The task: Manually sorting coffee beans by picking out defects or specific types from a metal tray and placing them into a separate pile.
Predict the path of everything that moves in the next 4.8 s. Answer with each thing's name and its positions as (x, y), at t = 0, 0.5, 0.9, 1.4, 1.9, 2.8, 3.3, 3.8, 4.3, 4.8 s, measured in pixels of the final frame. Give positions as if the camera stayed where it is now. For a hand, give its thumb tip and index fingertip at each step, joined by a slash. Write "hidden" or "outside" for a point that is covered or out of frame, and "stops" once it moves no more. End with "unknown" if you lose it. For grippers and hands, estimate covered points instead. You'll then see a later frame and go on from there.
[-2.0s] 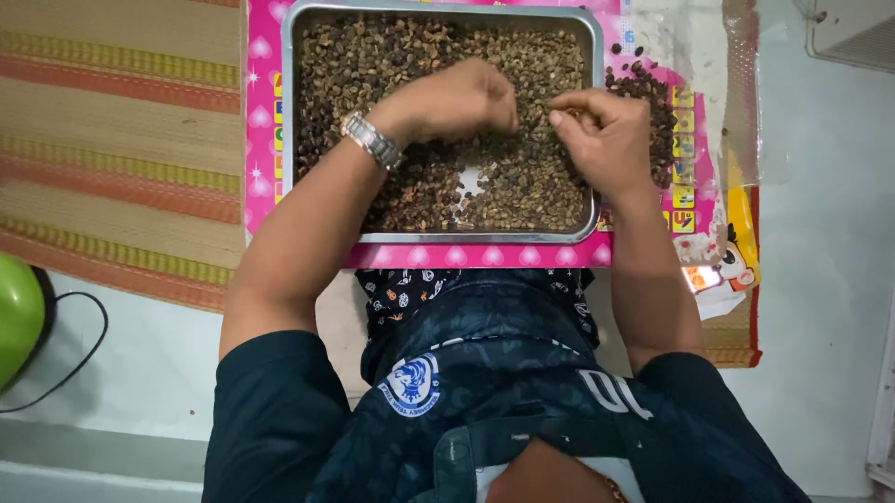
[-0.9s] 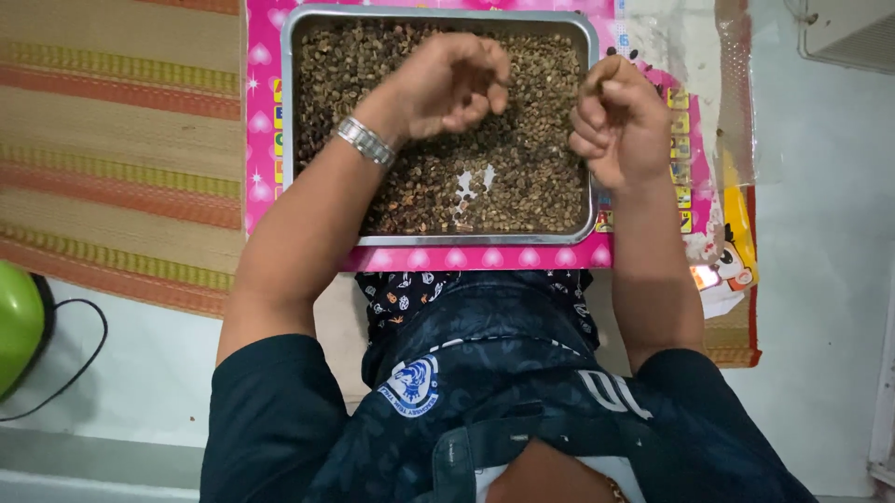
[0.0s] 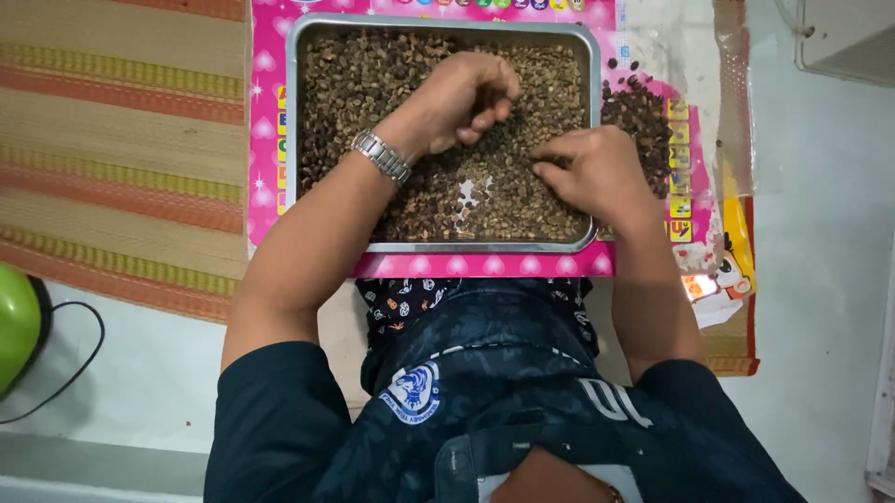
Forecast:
small bunch of dark coffee beans: hidden hidden (603, 146) (617, 144) (521, 159) hidden hidden hidden hidden hidden
left hand: (503, 75)/(509, 95) (508, 135)/(501, 135) (509, 168)/(517, 165) (528, 192)/(525, 192) (532, 58)/(537, 90) (504, 37)/(502, 59) (502, 79)/(505, 74) (504, 84)/(504, 79) (504, 126)/(507, 128) (504, 119)/(513, 115)
right hand: (545, 169)/(537, 154) (535, 156)/(540, 155) (614, 107)/(597, 106) (630, 110)/(611, 112) (544, 123)/(519, 128) (640, 109)/(635, 95) (543, 126)/(535, 111) (579, 113)/(580, 102) (582, 106)/(569, 90) (613, 106)/(614, 102)

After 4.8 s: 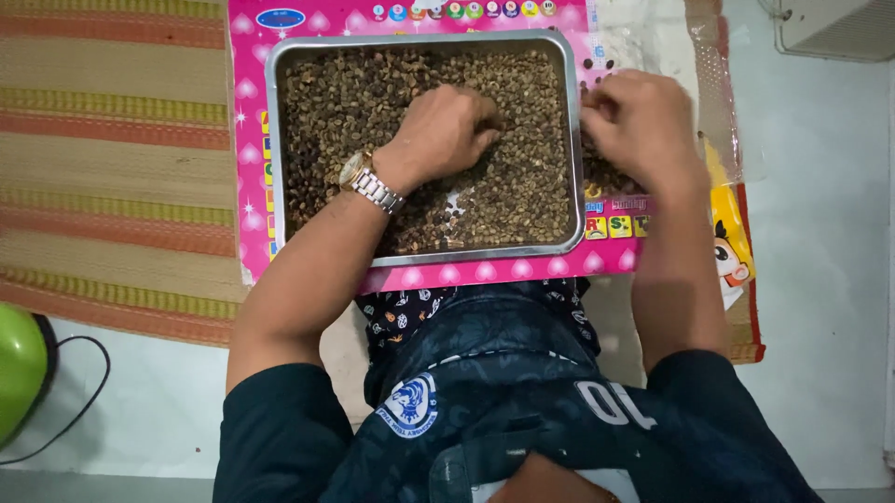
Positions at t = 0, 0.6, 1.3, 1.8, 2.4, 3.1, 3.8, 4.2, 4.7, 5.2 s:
left hand: (486, 131)/(494, 127) (480, 141)/(488, 140) (497, 145)/(498, 142) (478, 149)/(487, 144) (491, 118)/(499, 124) (465, 130)/(473, 119) (444, 156)/(453, 150) (446, 155)/(457, 145) (456, 158)/(466, 141) (449, 161)/(465, 154)
right hand: (590, 111)/(591, 107) (559, 127)/(553, 121) (628, 133)/(624, 112) (593, 175)/(583, 159) (550, 204)/(541, 189) (545, 170)/(535, 164) (553, 158)/(540, 147) (515, 176)/(502, 162) (530, 166)/(522, 157) (588, 137)/(578, 116)

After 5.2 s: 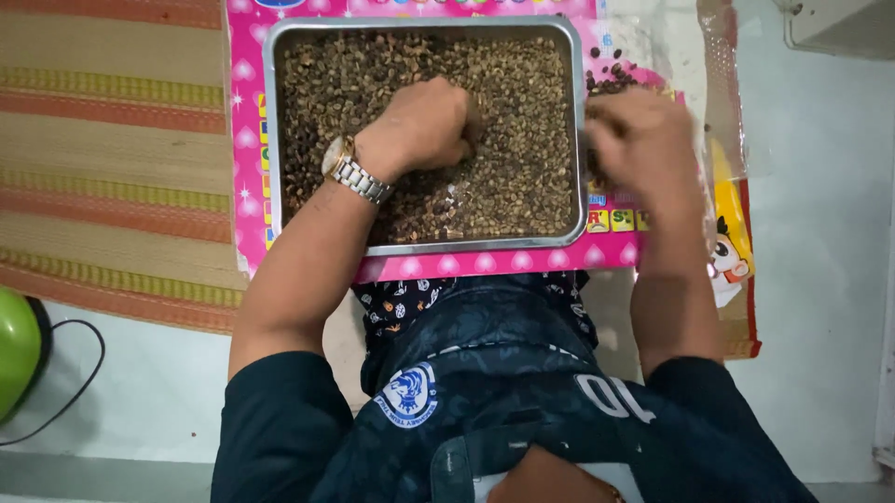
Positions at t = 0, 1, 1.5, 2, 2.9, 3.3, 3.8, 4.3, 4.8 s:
left hand: (452, 146)/(469, 140) (443, 143)/(459, 141) (470, 151)/(484, 147) (478, 165)/(476, 158) (477, 153)/(505, 150) (484, 159)/(480, 154) (506, 132)/(489, 142) (475, 26)/(525, 65) (475, 29)/(507, 55)
right hand: (596, 124)/(587, 102) (501, 163)/(505, 158) (633, 120)/(631, 99) (542, 159)/(540, 145) (545, 145)/(547, 141) (538, 142)/(539, 137) (629, 114)/(625, 108) (580, 131)/(577, 114) (499, 106)/(494, 99)

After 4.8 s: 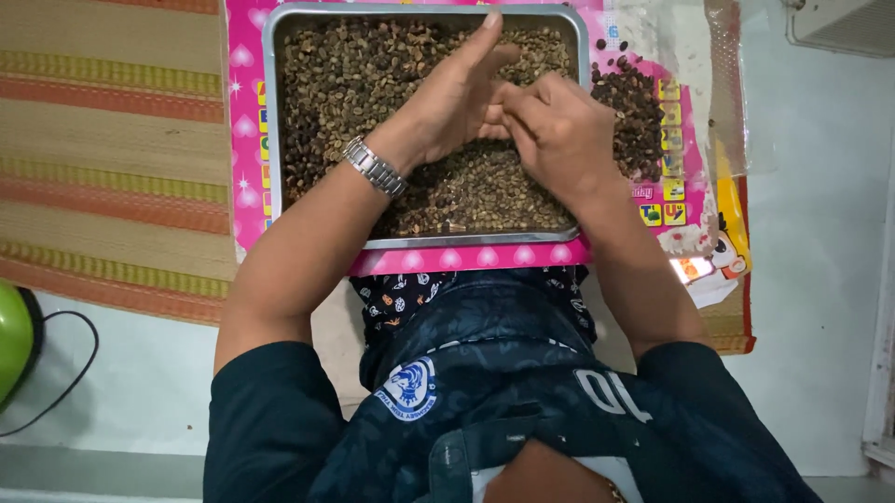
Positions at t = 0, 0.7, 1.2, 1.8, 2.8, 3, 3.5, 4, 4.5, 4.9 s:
single coffee bean: hidden hidden hidden (526, 119) (540, 98) (545, 97) hidden hidden hidden hidden
left hand: (490, 21)/(517, 49) (479, 149)/(495, 150) (484, 158)/(485, 154) (512, 117)/(507, 121) (539, 101)/(533, 106) (537, 104)/(543, 107) (456, 64)/(450, 51) (445, 35)/(441, 33) (463, 86)/(471, 95) (456, 108)/(475, 111)
right hand: (508, 101)/(503, 94) (638, 116)/(634, 100) (550, 150)/(552, 141) (537, 132)/(534, 110) (545, 109)/(549, 82) (555, 100)/(553, 84) (609, 120)/(600, 99) (452, 205)/(441, 200) (543, 136)/(525, 115) (513, 141)/(501, 124)

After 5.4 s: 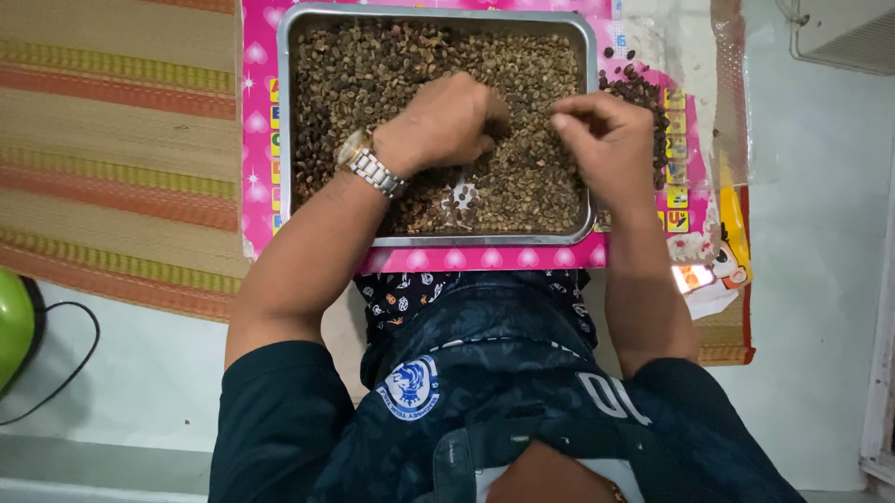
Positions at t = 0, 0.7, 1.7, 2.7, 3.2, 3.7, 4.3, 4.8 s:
left hand: (482, 138)/(496, 133) (505, 89)/(503, 92) (514, 156)/(515, 155) (496, 149)/(508, 153) (507, 157)/(498, 155) (494, 149)/(504, 158) (509, 146)/(499, 154) (526, 84)/(493, 112)
right hand: (559, 122)/(555, 106) (534, 145)/(537, 143) (581, 114)/(570, 121) (555, 138)/(549, 131) (552, 141)/(545, 128) (550, 132)/(550, 130) (616, 118)/(604, 120) (560, 146)/(558, 135)

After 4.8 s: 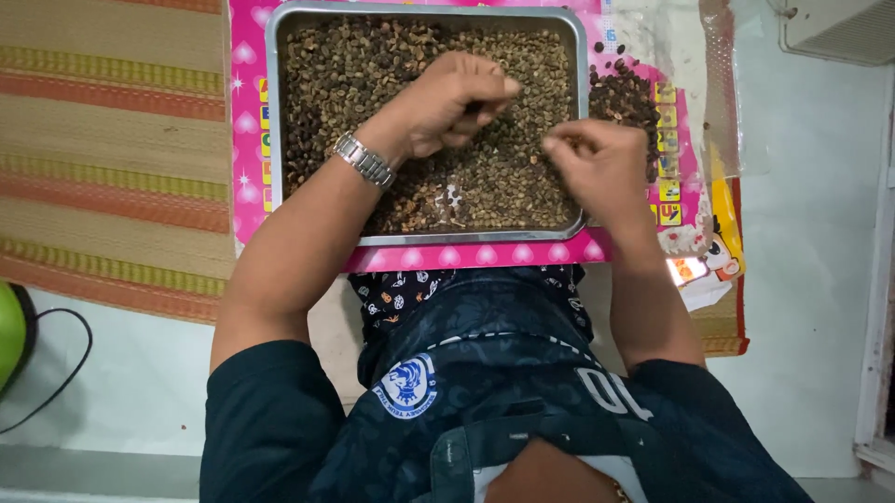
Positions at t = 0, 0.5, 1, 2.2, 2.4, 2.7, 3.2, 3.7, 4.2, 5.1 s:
small bunch of dark coffee beans: (473, 108) hidden hidden (474, 89) (468, 88) (468, 81) hidden hidden hidden hidden
left hand: (515, 83)/(483, 111) (519, 139)/(510, 143) (511, 164)/(511, 163) (498, 39)/(498, 88) (485, 32)/(496, 84) (479, 22)/(495, 74) (608, 25)/(615, 74) (560, 56)/(569, 52) (448, 56)/(445, 52) (485, 142)/(493, 150)
right hand: (551, 144)/(549, 132) (540, 161)/(547, 160) (608, 120)/(596, 123) (576, 130)/(575, 130) (647, 92)/(638, 92) (660, 91)/(640, 74) (730, 91)/(736, 53) (608, 102)/(610, 89) (521, 166)/(507, 156) (537, 141)/(531, 124)

